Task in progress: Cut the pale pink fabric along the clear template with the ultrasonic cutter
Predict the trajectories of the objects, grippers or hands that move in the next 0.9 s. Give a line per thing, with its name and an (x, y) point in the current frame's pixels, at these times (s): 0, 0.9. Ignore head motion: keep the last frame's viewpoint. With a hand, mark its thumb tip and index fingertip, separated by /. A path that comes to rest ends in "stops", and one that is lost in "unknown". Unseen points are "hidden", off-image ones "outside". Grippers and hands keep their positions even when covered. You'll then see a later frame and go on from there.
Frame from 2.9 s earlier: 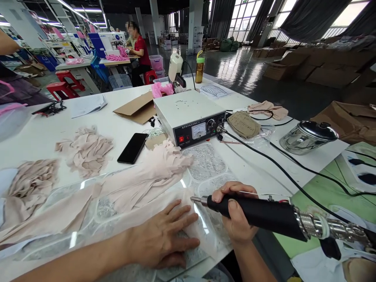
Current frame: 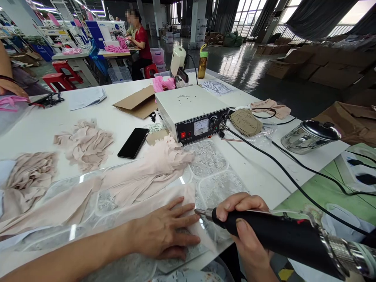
black handheld ultrasonic cutter: (273, 233) (300, 264)
right hand: (237, 215)/(240, 212) (276, 247)/(268, 236)

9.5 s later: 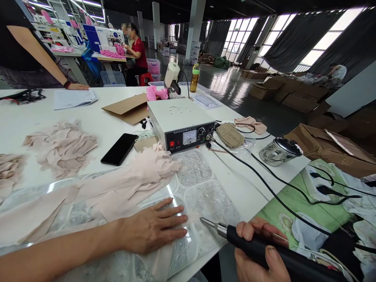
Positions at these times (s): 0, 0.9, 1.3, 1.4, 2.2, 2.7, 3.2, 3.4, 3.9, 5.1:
black handheld ultrasonic cutter: (279, 258) (295, 266) (292, 264) (294, 265) (291, 264) (288, 259) (286, 257) (290, 264) (289, 263) (270, 252)
left hand: (171, 238)/(186, 235) (175, 233)/(193, 227) (175, 233)/(192, 228) (175, 232)/(191, 228) (175, 234)/(193, 228) (175, 235)/(192, 229) (175, 236)/(192, 229) (175, 235)/(191, 230) (175, 236)/(191, 229) (175, 234)/(186, 228)
right hand: (270, 244)/(266, 231) (274, 246)/(268, 232) (274, 245)/(267, 232) (276, 246)/(269, 232) (276, 246)/(269, 233) (271, 244)/(266, 230) (265, 236)/(263, 233) (272, 243)/(267, 236) (268, 243)/(264, 239) (251, 235)/(250, 227)

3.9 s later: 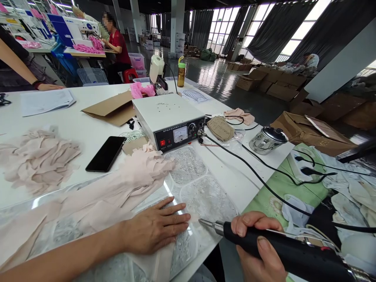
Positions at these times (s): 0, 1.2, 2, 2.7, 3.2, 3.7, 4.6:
black handheld ultrasonic cutter: (283, 251) (265, 243) (267, 247) (264, 249) (273, 251) (281, 248) (289, 255)
pale pink fabric strip: (173, 230) (166, 238) (166, 242) (166, 242) (164, 247) (171, 238) (177, 239)
left hand: (174, 239)/(189, 228) (173, 236)/(184, 229) (174, 238)/(184, 229) (173, 238)/(183, 232) (174, 240)/(184, 231) (168, 242)/(176, 232) (174, 254)/(184, 236)
right hand: (263, 234)/(259, 230) (247, 228)/(246, 221) (249, 232)/(246, 224) (244, 233)/(241, 229) (252, 234)/(250, 225) (253, 226)/(255, 219) (259, 233)/(258, 222)

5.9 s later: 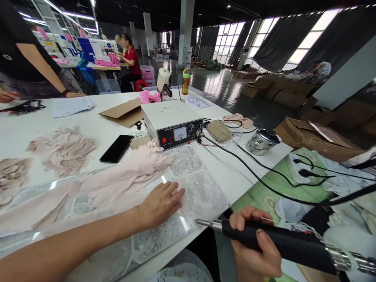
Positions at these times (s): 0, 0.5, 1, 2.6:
black handheld ultrasonic cutter: (279, 242) (267, 249) (264, 247) (248, 218)
pale pink fabric strip: (170, 202) (176, 208) (176, 208) (165, 211)
left hand: (180, 201)/(184, 195) (184, 204)/(185, 207) (184, 202)/(184, 207) (164, 228)/(175, 221)
right hand: (262, 230)/(255, 218) (252, 234)/(249, 224) (249, 233)/(247, 223) (231, 207)/(234, 199)

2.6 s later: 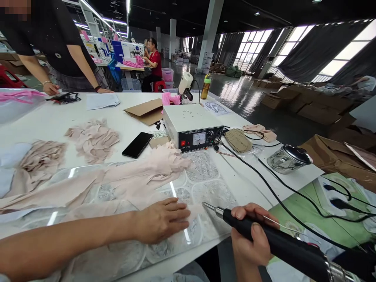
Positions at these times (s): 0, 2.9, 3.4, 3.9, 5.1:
black handheld ultrasonic cutter: (276, 241) (269, 246) (262, 241) (259, 241) (243, 226)
pale pink fabric strip: (179, 213) (166, 211) (163, 210) (162, 209) (160, 211)
left hand: (179, 230)/(188, 225) (187, 243)/(201, 233) (187, 243)/(201, 234) stops
right hand: (256, 225)/(260, 216) (264, 249)/(262, 235) (260, 243)/(258, 230) (250, 236)/(253, 234) (233, 221)/(235, 217)

